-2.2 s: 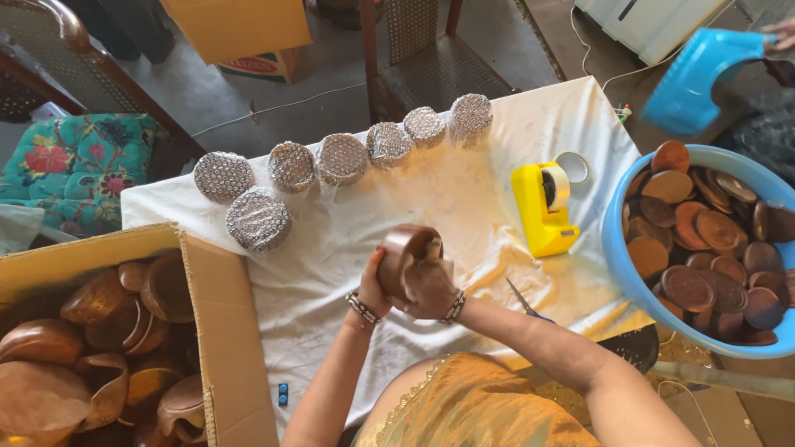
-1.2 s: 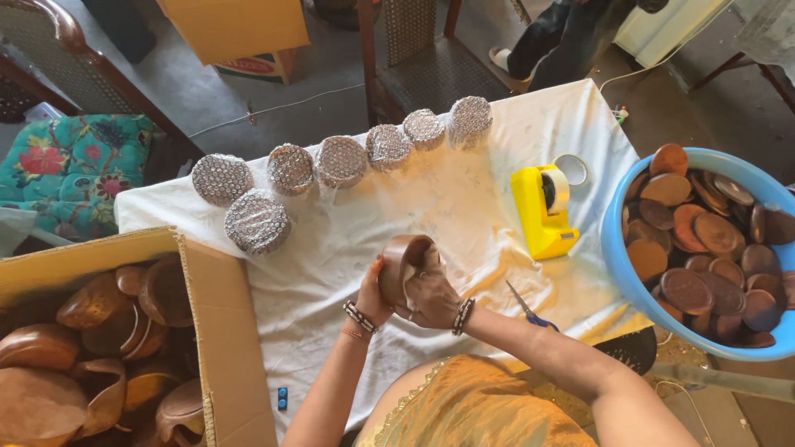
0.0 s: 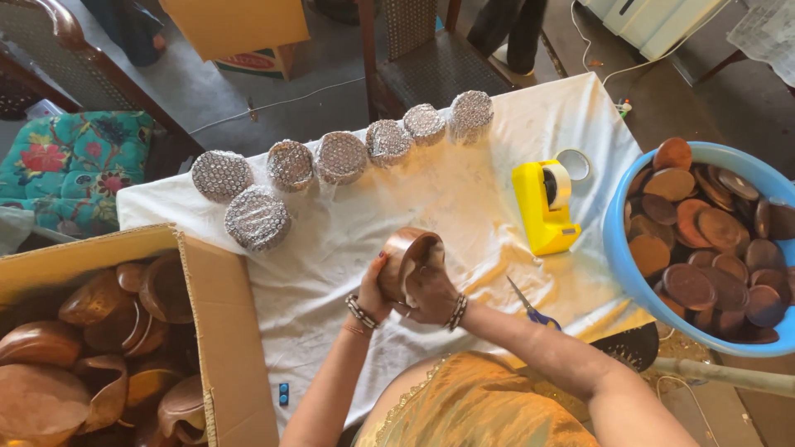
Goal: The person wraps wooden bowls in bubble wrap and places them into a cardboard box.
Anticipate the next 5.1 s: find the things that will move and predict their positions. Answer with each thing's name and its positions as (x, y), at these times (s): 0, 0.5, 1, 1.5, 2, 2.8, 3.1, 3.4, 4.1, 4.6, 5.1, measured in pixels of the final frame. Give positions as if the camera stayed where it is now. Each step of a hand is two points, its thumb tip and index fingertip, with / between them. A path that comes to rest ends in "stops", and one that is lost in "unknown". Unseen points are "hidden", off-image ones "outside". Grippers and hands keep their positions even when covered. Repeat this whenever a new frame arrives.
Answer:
round brown wooden bowl: (409, 261) (395, 262) (403, 266) (392, 265) (407, 266) (417, 273) (418, 261) (424, 271) (428, 274) (413, 263) (420, 262)
white wiping cloth: (435, 256) (401, 275) (406, 281) (441, 235) (414, 225) (421, 248) (452, 291) (427, 241) (431, 233) (437, 223) (418, 205)
left hand: (382, 254)/(408, 249) (368, 251)/(407, 244) (366, 253)/(400, 250) (354, 248)/(373, 242) (383, 251)/(395, 269) (400, 252)/(407, 262) (353, 247)/(368, 244) (419, 255)/(422, 262) (415, 256)/(411, 274) (383, 247)/(407, 239) (389, 246)/(410, 229)
right hand: (395, 302)/(400, 276) (403, 306)/(394, 281) (392, 307)/(395, 277) (427, 248)/(435, 237) (424, 237)/(416, 226) (438, 223)/(430, 235) (447, 216)/(442, 224) (425, 228)/(425, 230) (443, 214)/(432, 222) (440, 219)/(436, 205) (421, 219)/(423, 209)

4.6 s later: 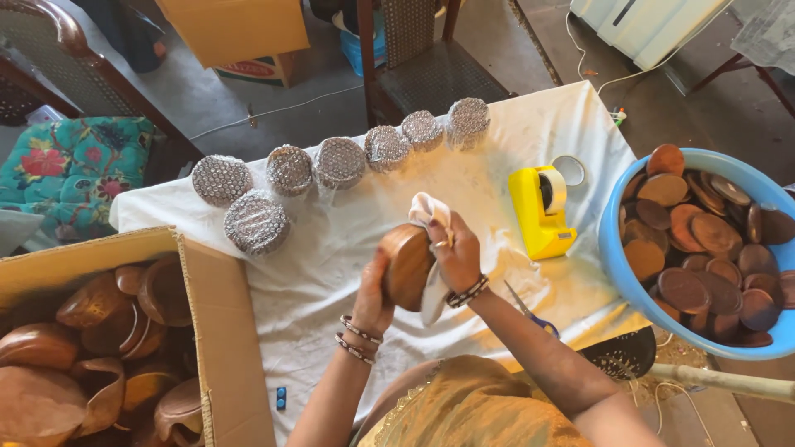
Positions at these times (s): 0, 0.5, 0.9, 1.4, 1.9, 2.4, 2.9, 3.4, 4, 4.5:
round brown wooden bowl: (407, 266) (414, 265) (408, 269) (401, 263) (393, 269) (382, 265) (405, 270) stops
white wiping cloth: (431, 226) (412, 208) (429, 238) (433, 305) (431, 245) (379, 279) (410, 293) (411, 290) (409, 307) (410, 309)
left hand: (378, 250)/(401, 243) (384, 250)/(405, 233) (380, 246)/(392, 259) (351, 239)/(379, 235) (349, 255)/(406, 241) (339, 260)/(383, 244) (384, 271)/(399, 236) (382, 267)/(403, 260) stops
right hand: (433, 223)/(430, 208) (415, 223)/(417, 213) (432, 230)/(421, 237) (446, 228)/(423, 227) (464, 205)/(445, 203) (378, 330)/(376, 281) (386, 318)/(398, 274) (387, 299)/(396, 274) (392, 311)/(401, 286) (399, 311)/(398, 296)

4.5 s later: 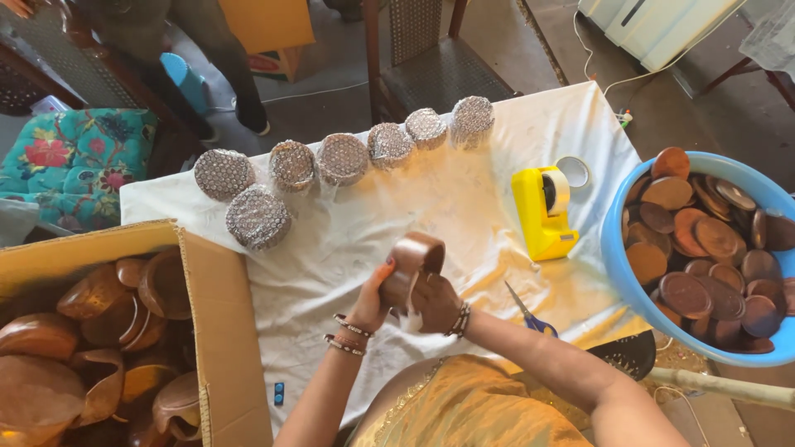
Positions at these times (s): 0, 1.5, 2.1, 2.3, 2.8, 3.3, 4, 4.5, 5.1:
round brown wooden bowl: (411, 267) (422, 285) (425, 291) (419, 266) (421, 277) (423, 288) (425, 291) (419, 262) (410, 256)
white wiping cloth: (414, 307) (414, 242) (405, 255) (439, 218) (421, 229) (408, 239) (411, 246) (436, 215) (428, 209)
left hand: (387, 263)/(408, 261) (393, 262)/(419, 249) (393, 264)/(421, 256) (409, 265)/(412, 223) (404, 265)/(420, 248) (397, 263)/(420, 256) (400, 262)/(423, 253) (400, 252)/(417, 238) (388, 241)/(401, 214)
right hand: (403, 308)/(402, 293) (412, 262)/(415, 235) (420, 264)/(417, 250) (435, 240)/(440, 217) (431, 245)/(437, 224) (425, 257)/(423, 238) (423, 259)/(423, 236) (445, 238)/(445, 220) (437, 238)/(437, 216)

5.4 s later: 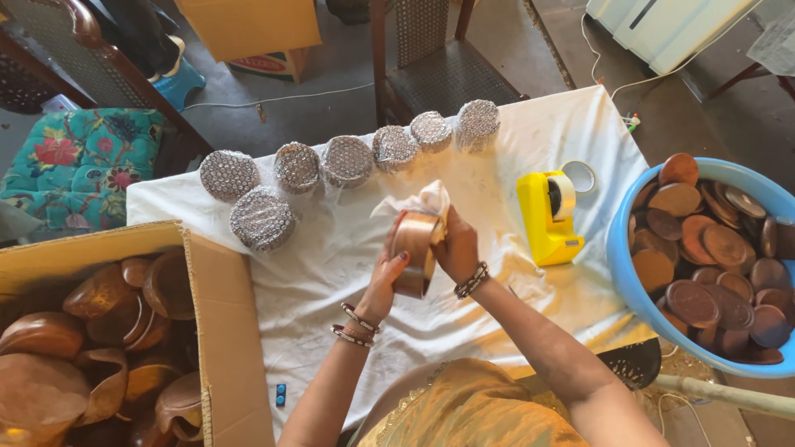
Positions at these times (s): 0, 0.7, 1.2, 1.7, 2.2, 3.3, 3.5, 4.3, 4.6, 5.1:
round brown wooden bowl: (412, 255) (423, 256) (402, 257) (408, 263) (406, 259) (402, 263) (396, 256) (416, 264) (410, 276) (396, 271)
white wiping cloth: (425, 205) (435, 214) (421, 244) (435, 237) (412, 290) (452, 236) (434, 229) (452, 262) (432, 247) (431, 273)
left hand: (407, 253)/(406, 213) (424, 265)/(414, 213) (383, 244)/(399, 226) (394, 253)/(404, 225) (385, 243)/(405, 235) (364, 240)/(389, 236) (357, 241)/(378, 240) (381, 242)/(374, 267) (388, 254)/(387, 272) (355, 251)/(386, 243)
right hand: (431, 229)/(437, 205) (429, 247)/(430, 235) (418, 250)/(414, 237) (412, 273)/(413, 247) (394, 306)/(398, 276) (440, 238)/(441, 217) (427, 252)/(443, 227) (446, 223)/(439, 236) (425, 243)/(429, 252) (434, 260)/(427, 268)

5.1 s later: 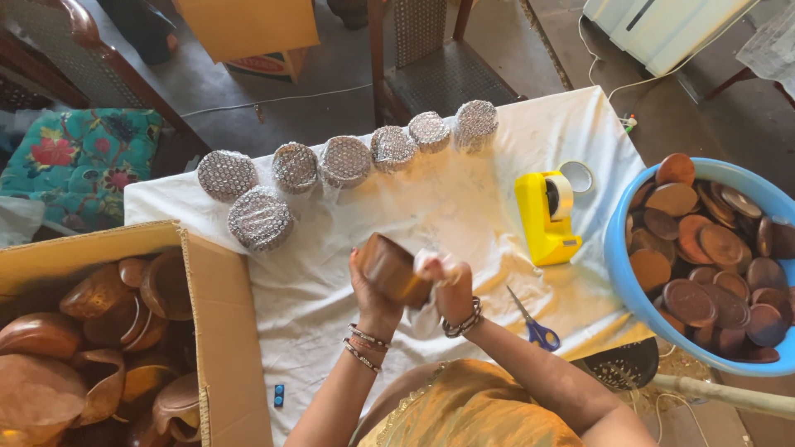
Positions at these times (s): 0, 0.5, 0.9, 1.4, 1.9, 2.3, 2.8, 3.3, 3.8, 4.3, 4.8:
round brown wooden bowl: (394, 271) (402, 258) (395, 258) (417, 260) (408, 289) (399, 260) (417, 275) (408, 245) (414, 260) (407, 246) (413, 249)
white wiping cloth: (429, 273) (402, 258) (398, 290) (414, 297) (430, 256) (450, 236) (435, 229) (451, 224) (424, 271) (425, 262) (428, 260)
left hand: (352, 251)/(383, 243) (357, 251)/(395, 237) (375, 258)/(398, 247) (397, 271)/(414, 230) (375, 247)/(401, 250) (358, 247)/(377, 239) (378, 249)/(395, 246) (370, 243)/(380, 222) (389, 256)/(418, 248) (388, 251)/(407, 246) (388, 249)/(410, 237)
right hand: (431, 260)/(424, 268) (401, 271)/(415, 235) (380, 323)/(391, 268) (393, 305)/(398, 274) (423, 287)/(407, 259) (433, 245)/(438, 230) (422, 246)/(439, 223) (432, 239)/(434, 220) (427, 268)/(420, 249) (408, 282)/(408, 273) (410, 267)/(415, 247)

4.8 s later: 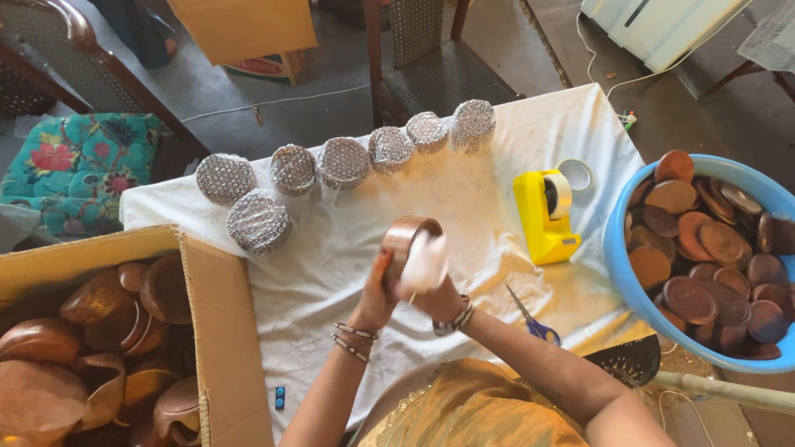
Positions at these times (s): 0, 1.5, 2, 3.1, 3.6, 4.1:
white wiping cloth: (424, 263) (510, 269) (509, 266) (534, 269) (548, 274) (548, 274)
left hand: (383, 252)/(405, 240) (383, 269)/(388, 262) (387, 285)/(390, 278) (383, 307)/(361, 288) (380, 312)/(361, 293) (388, 313)/(367, 296)
right hand: (406, 270)/(411, 250) (506, 271)/(521, 275) (511, 266)/(520, 267) (556, 279)/(570, 277) (665, 235)/(691, 197) (679, 249)/(708, 212)

